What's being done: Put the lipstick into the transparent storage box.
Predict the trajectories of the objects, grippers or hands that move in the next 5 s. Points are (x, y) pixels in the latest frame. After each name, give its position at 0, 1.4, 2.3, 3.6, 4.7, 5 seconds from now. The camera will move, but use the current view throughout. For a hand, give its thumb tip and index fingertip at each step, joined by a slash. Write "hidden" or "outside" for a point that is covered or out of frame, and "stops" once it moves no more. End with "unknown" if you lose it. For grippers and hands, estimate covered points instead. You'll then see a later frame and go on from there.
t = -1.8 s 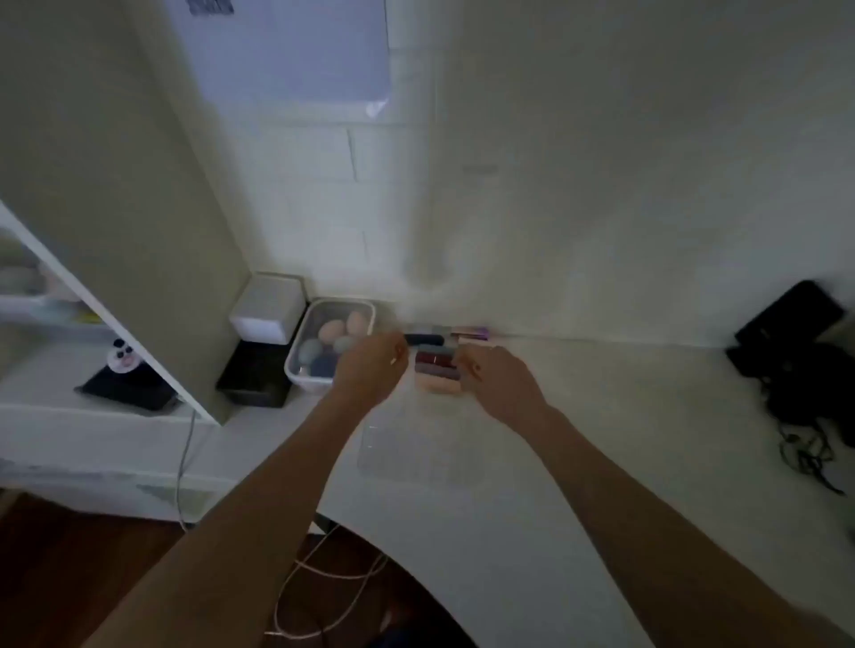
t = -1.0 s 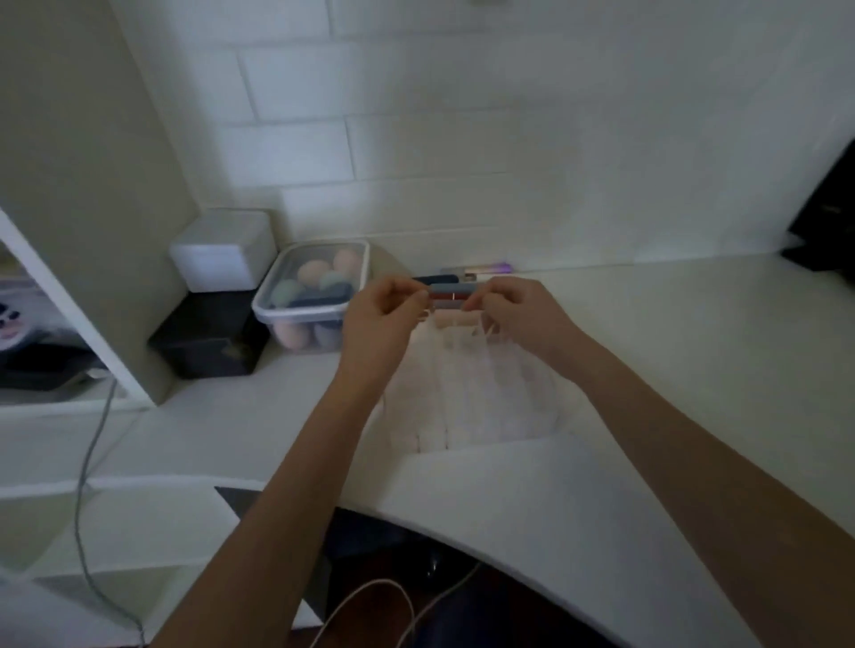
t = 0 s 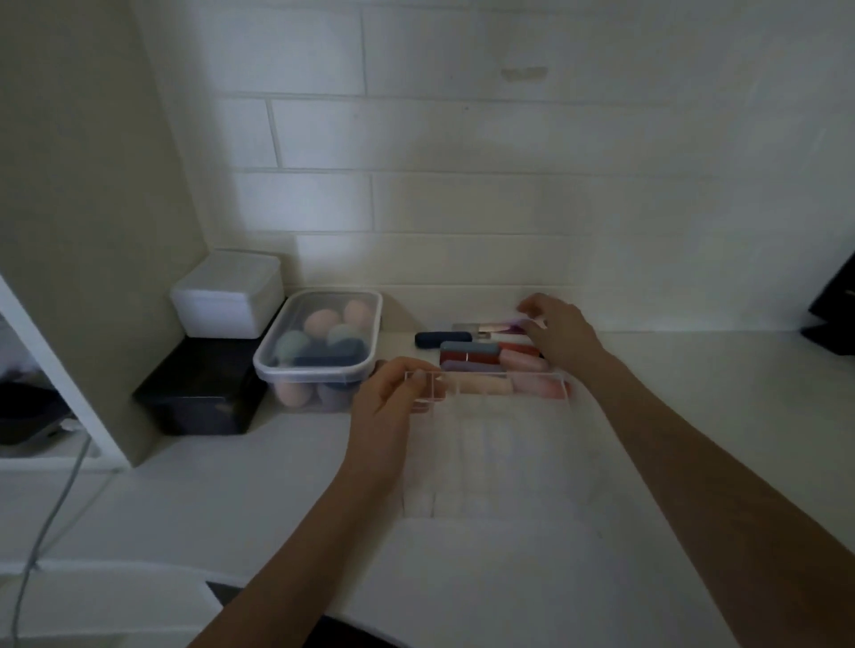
metallic purple lipstick: (494, 327) (473, 316) (413, 362) stops
gray-blue rounded lipstick: (469, 347) (469, 347) (469, 347) (466, 356) (436, 330) (434, 334)
left hand: (418, 374)/(437, 381) (420, 378)/(435, 382) (402, 398)/(429, 374) (395, 382)/(431, 381) (432, 373)/(421, 340) (439, 378)/(414, 339)
right hand: (522, 321)/(520, 315) (499, 278)/(493, 267) (482, 294)/(469, 288) (489, 356)/(485, 349) (453, 301)/(435, 287) (431, 312)/(425, 294)

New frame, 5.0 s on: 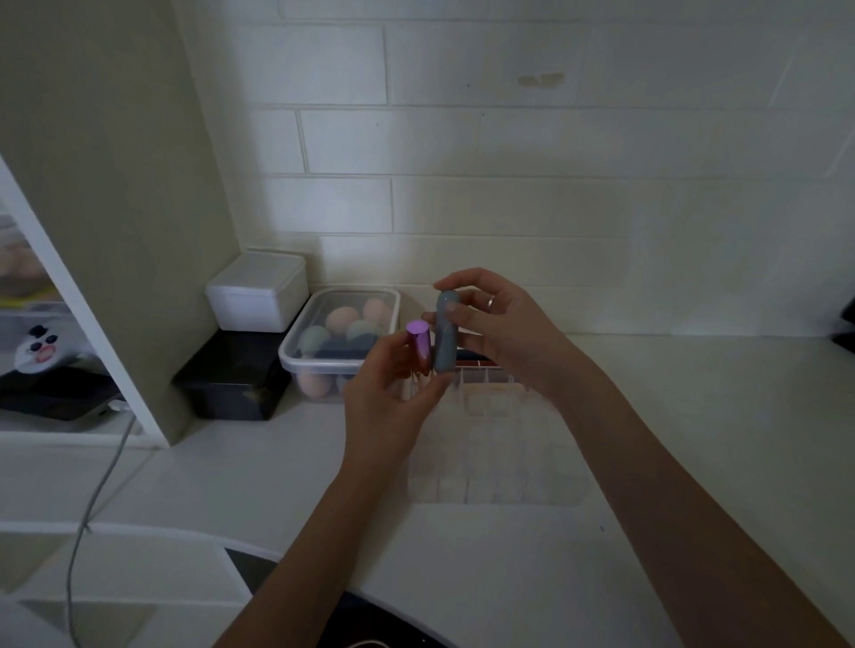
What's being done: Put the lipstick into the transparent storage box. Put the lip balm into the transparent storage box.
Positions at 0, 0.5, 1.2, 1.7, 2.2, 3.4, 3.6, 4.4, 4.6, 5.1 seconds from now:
gray-blue rounded lipstick: (446, 331) (446, 340) (451, 377) stops
navy rounded lipstick: (469, 354) (469, 354) (474, 348) (480, 275) (480, 284) (476, 377) stops
left hand: (449, 373)/(426, 335) (404, 374)/(410, 337) (459, 341)/(474, 324) (482, 292)/(486, 254) (477, 287)/(479, 259) (483, 361)/(505, 355) (485, 365)/(504, 359) (500, 262)/(510, 218) (498, 276)/(484, 235) (486, 304)/(478, 277)
right hand: (442, 309)/(437, 292) (445, 326)/(443, 302) (515, 316)/(512, 323) (514, 275)/(504, 250) (492, 264)/(489, 247) (514, 323)/(506, 322) (510, 322)/(502, 321) (508, 290)/(513, 248) (514, 279)/(514, 240) (512, 282)/(509, 261)

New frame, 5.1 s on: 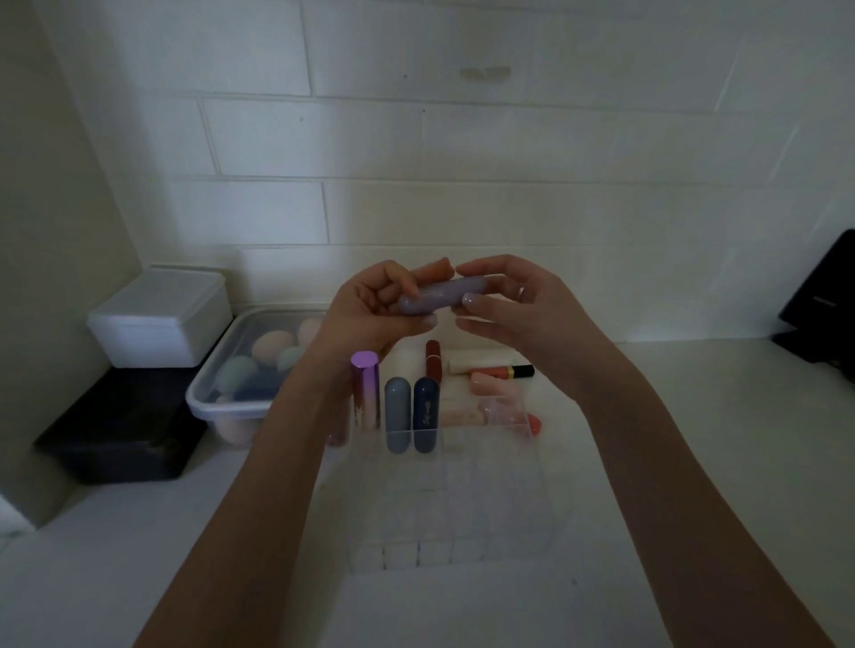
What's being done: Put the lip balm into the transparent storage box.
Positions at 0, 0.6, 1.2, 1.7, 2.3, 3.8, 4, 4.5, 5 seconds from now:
lavender rounded lipstick: (442, 295) (474, 285) (452, 339) (453, 411) (460, 416) stops
peach rounded lipstick: (460, 417) (460, 417) (460, 417) hidden hidden (471, 300) (499, 349) (491, 412) (490, 416)
left hand: (435, 326)/(423, 298) (441, 326)/(456, 279) (435, 303)/(423, 286) (410, 301)/(402, 296) (406, 392)/(431, 392) (413, 332)/(421, 275) (383, 321)/(393, 283) (398, 362)/(425, 355) (430, 383)/(456, 376)
right hand: (462, 301)/(458, 277) (498, 271)/(493, 242) (450, 342)/(442, 285) (455, 405)/(453, 374) (492, 374)/(496, 356) (496, 281)/(488, 261) (507, 334)/(504, 309) (476, 380)/(480, 378) (471, 390)/(452, 367)

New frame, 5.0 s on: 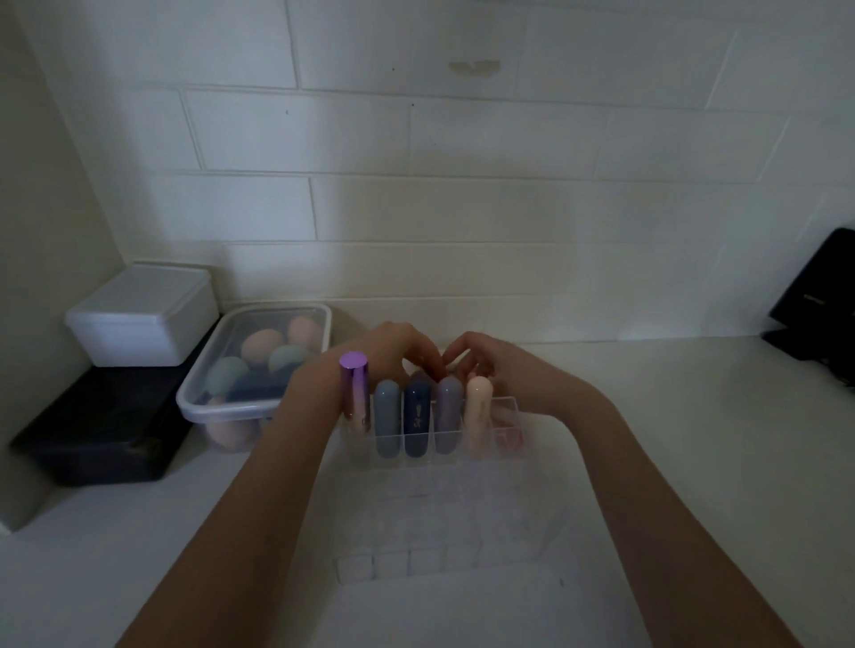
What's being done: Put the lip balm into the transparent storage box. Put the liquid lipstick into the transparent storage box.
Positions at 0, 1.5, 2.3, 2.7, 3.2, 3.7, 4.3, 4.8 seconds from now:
mauve rounded lipstick: hidden (441, 290) (455, 292) (441, 316) (508, 391) (515, 423) stops
white lip balm stick: (469, 357) (469, 357) (469, 357) (469, 357) (469, 357) (469, 357) (466, 360) (460, 311)
left hand: (420, 382)/(447, 374) (399, 296)/(405, 266) (435, 333)/(457, 266) (415, 276)/(427, 278) (421, 277)/(432, 301) (430, 346)/(436, 332) (427, 371)/(443, 350) (435, 331)/(449, 309)
right hand: (461, 390)/(443, 366) (471, 304)/(453, 267) (473, 268)/(468, 241) (437, 339)/(404, 263) (503, 399)/(509, 359) (511, 348)/(502, 329) (495, 377)/(483, 356) (488, 296)/(487, 276)

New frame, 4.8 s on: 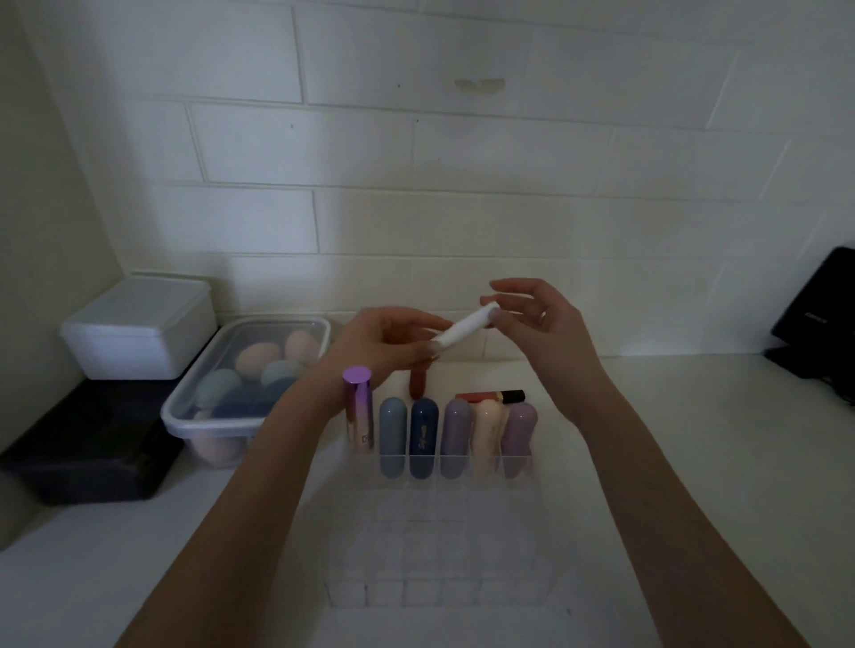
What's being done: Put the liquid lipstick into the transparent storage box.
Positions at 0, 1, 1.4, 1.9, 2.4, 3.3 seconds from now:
white lip balm stick: (465, 327) (348, 430) (362, 440) (356, 456) stops
coral liquid lipstick with black cap: (489, 397) (489, 397) (489, 397) (489, 397) (489, 397) (449, 399)
left hand: (437, 347)/(452, 324) (316, 380)/(337, 356) (323, 383)/(348, 365) (359, 382)/(384, 349) (408, 363)/(415, 331) (410, 382)/(424, 376)
right hand: (491, 311)/(490, 291) (341, 405)/(358, 395) (346, 421)/(357, 404) (418, 359)/(419, 361) (492, 395)/(480, 371) (433, 377)/(413, 363)

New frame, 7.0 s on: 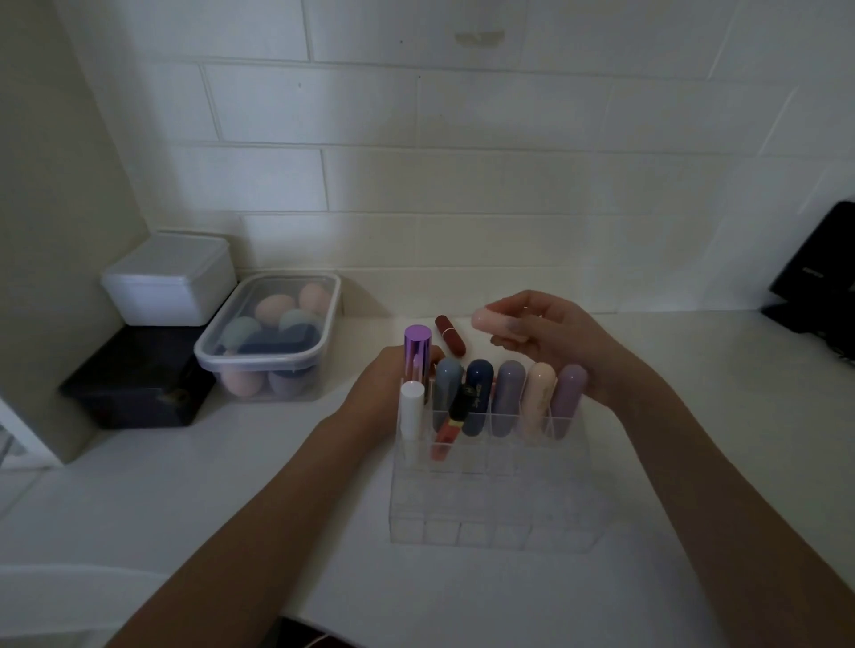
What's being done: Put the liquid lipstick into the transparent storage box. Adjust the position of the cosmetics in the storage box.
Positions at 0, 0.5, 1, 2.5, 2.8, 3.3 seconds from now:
pink gradient tube with coral tip: hidden hidden hidden (496, 273) (492, 281) (517, 267)
pale pink lip tube: (498, 322) hidden hidden (468, 367) (468, 367) hidden
small white-capped lip tube: hidden hidden hidden (398, 308) (395, 293) (419, 322)

